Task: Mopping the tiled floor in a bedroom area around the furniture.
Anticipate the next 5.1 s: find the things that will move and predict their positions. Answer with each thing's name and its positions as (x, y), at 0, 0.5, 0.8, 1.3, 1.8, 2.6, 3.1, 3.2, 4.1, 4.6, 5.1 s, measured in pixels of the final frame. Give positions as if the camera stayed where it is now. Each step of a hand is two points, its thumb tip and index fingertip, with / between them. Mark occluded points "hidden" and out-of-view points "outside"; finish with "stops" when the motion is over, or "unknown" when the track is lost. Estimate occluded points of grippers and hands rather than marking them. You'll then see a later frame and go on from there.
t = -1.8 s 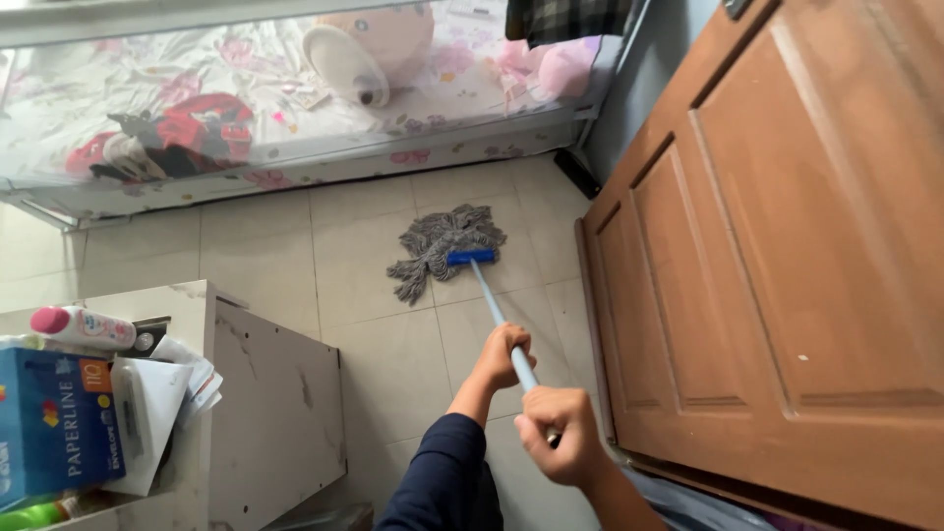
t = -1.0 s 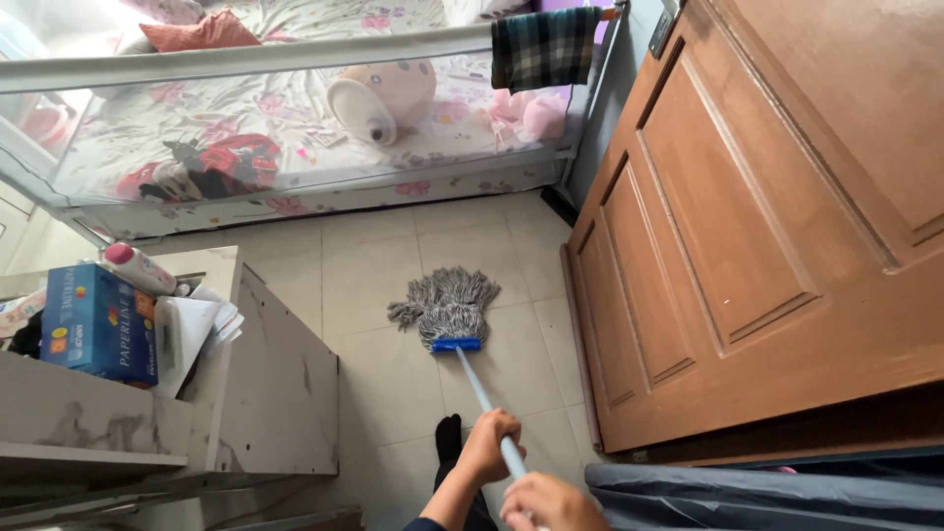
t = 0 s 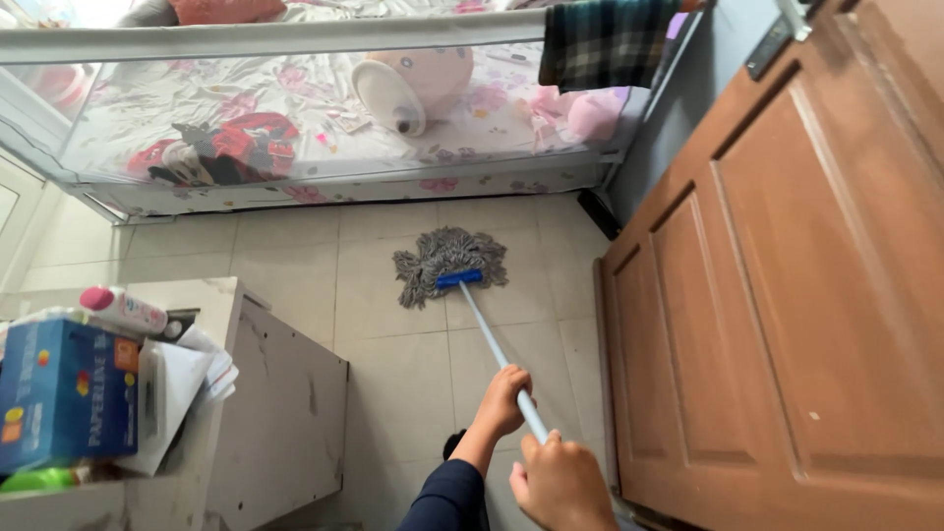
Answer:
grey string mop with blue clamp and long handle: (468, 294) (454, 214) (450, 225) (452, 327) (461, 438) (435, 242) (426, 192) (428, 193) (431, 298) (395, 383) (383, 434)
left hand: (530, 402)/(523, 397) (503, 303)/(499, 297) (508, 327)/(493, 323) (510, 430)/(499, 426) (505, 511)/(500, 518) (476, 356)/(474, 347) (464, 297)/(465, 285) (469, 299)/(465, 281) (479, 458)/(442, 462) outside outside
right hand: (526, 467)/(540, 459) (481, 326)/(492, 323) (481, 363)/(487, 367) (489, 527)/(495, 508) outside (460, 414)/(472, 424) (443, 305)/(458, 314) (442, 309)/(455, 318) (462, 414)/(430, 363) (398, 461)/(389, 452) (367, 522)/(362, 523)

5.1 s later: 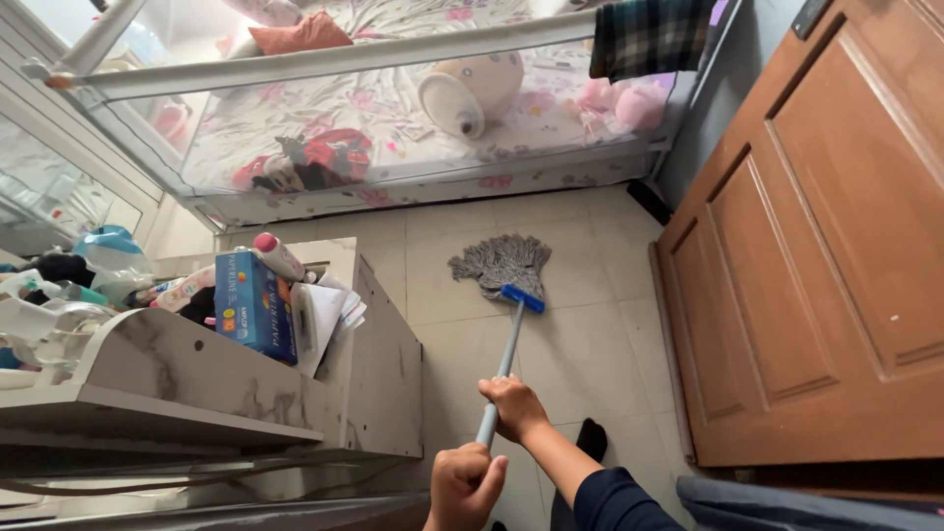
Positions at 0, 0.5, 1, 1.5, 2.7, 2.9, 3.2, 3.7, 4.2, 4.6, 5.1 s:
grey string mop with blue clamp and long handle: (518, 313) (530, 316) (550, 251) (584, 169) (575, 168) (570, 180) (582, 190) (623, 170) (585, 175) (565, 190) (572, 180)
left hand: (501, 464)/(477, 497) (470, 428)/(456, 464) (511, 337)/(501, 363) (567, 214)/(553, 237) (576, 277)/(550, 285) (570, 291)/(542, 298) (573, 301)/(544, 305) (618, 261)/(604, 271) (593, 272)/(569, 283) (596, 258)/(567, 273) (607, 238)/(589, 253)
right hand: (496, 403)/(493, 402) (491, 392)/(486, 388) (515, 303)/(513, 326) (549, 215)/(550, 240) (535, 264)/(547, 265) (528, 271)/(541, 276) (537, 281)/(544, 283) (576, 267)/(587, 261) (547, 269)/(562, 266) (551, 270)/(553, 271) (564, 260)/(562, 262)

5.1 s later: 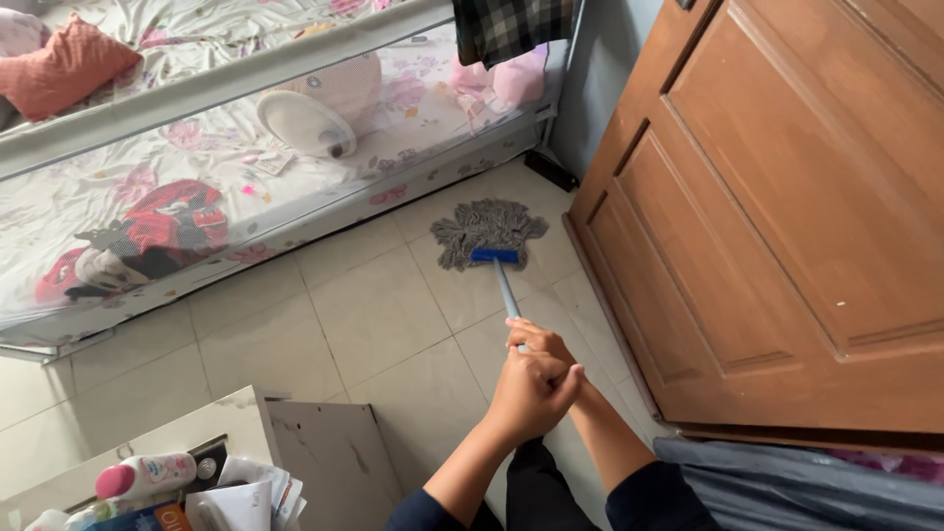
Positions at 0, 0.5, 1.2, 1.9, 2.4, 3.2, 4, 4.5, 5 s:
grey string mop with blue clamp and long handle: (500, 271) (541, 179) (550, 185) (498, 290) (511, 245) (559, 140) (495, 276) (521, 226) (544, 162)
left hand: (575, 371)/(559, 397) (624, 287)/(599, 309) (595, 286)/(571, 309) (532, 351)/(514, 389) (568, 318)/(547, 347) (620, 217)/(608, 240) (566, 388)/(549, 412) (578, 352)/(568, 371) (585, 277)/(564, 297)
right hand: (514, 352)/(513, 355) (553, 267)/(551, 260) (530, 277)/(536, 278) (499, 377)/(502, 382) (520, 323)/(518, 329) (580, 234)/(566, 246) (506, 339)/(514, 355) (515, 330)/(529, 346) (527, 275)/(540, 282)

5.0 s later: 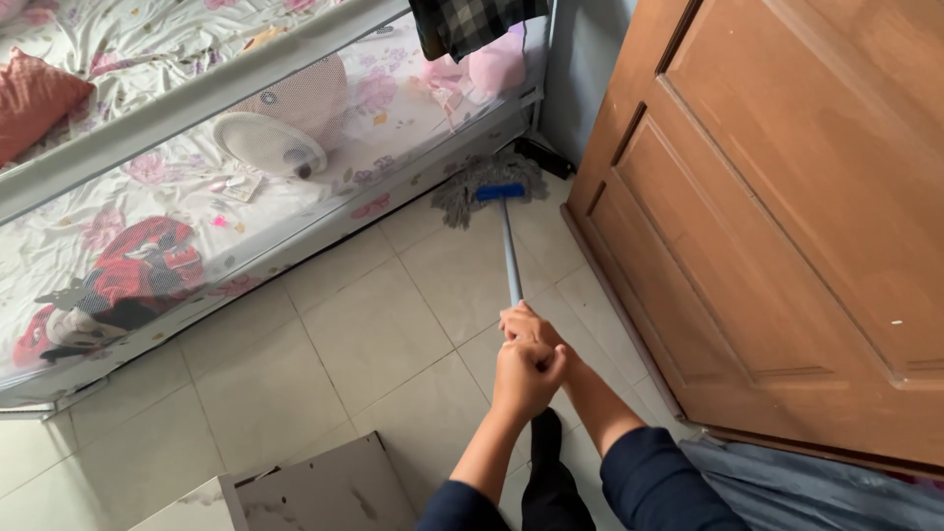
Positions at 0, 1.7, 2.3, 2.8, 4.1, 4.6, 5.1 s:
grey string mop with blue clamp and long handle: (504, 209) (492, 299) (488, 191) (510, 275) hidden (492, 367) (451, 235)
left hand: (560, 354)/(538, 381) (635, 529)/outside (611, 325)/(605, 345) (639, 431)/(640, 454) unknown
right hand: (501, 336)/(516, 342) (537, 452)/(563, 459) (537, 327)/(557, 317) (563, 411)/(580, 405) unknown

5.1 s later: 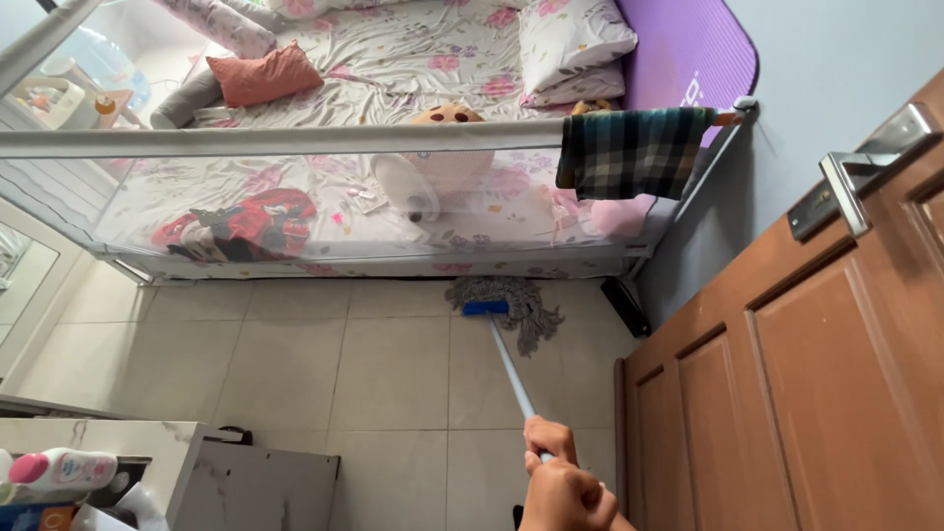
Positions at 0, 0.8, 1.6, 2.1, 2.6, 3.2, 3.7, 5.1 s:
grey string mop with blue clamp and long handle: (491, 323) (455, 409) outside outside (388, 437) (384, 428) outside (280, 506)
left hand: (594, 484)/(585, 506) outside outside outside outside outside outside outside
right hand: (529, 461)/(540, 456) (467, 527)/(487, 528) unknown

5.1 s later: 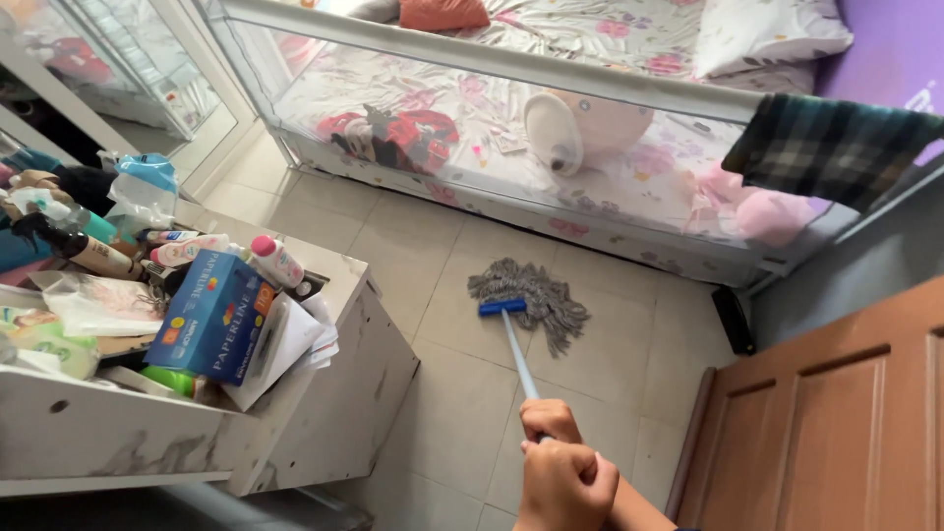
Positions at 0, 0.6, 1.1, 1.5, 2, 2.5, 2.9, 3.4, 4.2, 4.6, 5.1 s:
grey string mop with blue clamp and long handle: (507, 322) (525, 262) (516, 326) (512, 422) (520, 447) (552, 381) (576, 336) (554, 313) (484, 222) (477, 187) (465, 181)
left hand: (594, 465)/(584, 497) (610, 347)/(606, 371) (612, 451)/(603, 482) outside outside (656, 487)/(656, 482) (693, 418)/(692, 413) (673, 390)/(673, 390) (551, 311)/(545, 313) (541, 284)/(527, 283) (516, 271)/(505, 267)
right hand: (518, 449)/(548, 443) (539, 347)/(556, 352) (542, 426)/(560, 436) outside outside outside (795, 456)/(784, 436) (765, 422)/(751, 408) (567, 316)/(565, 318) (558, 260)/(559, 266) (524, 227)/(532, 237)

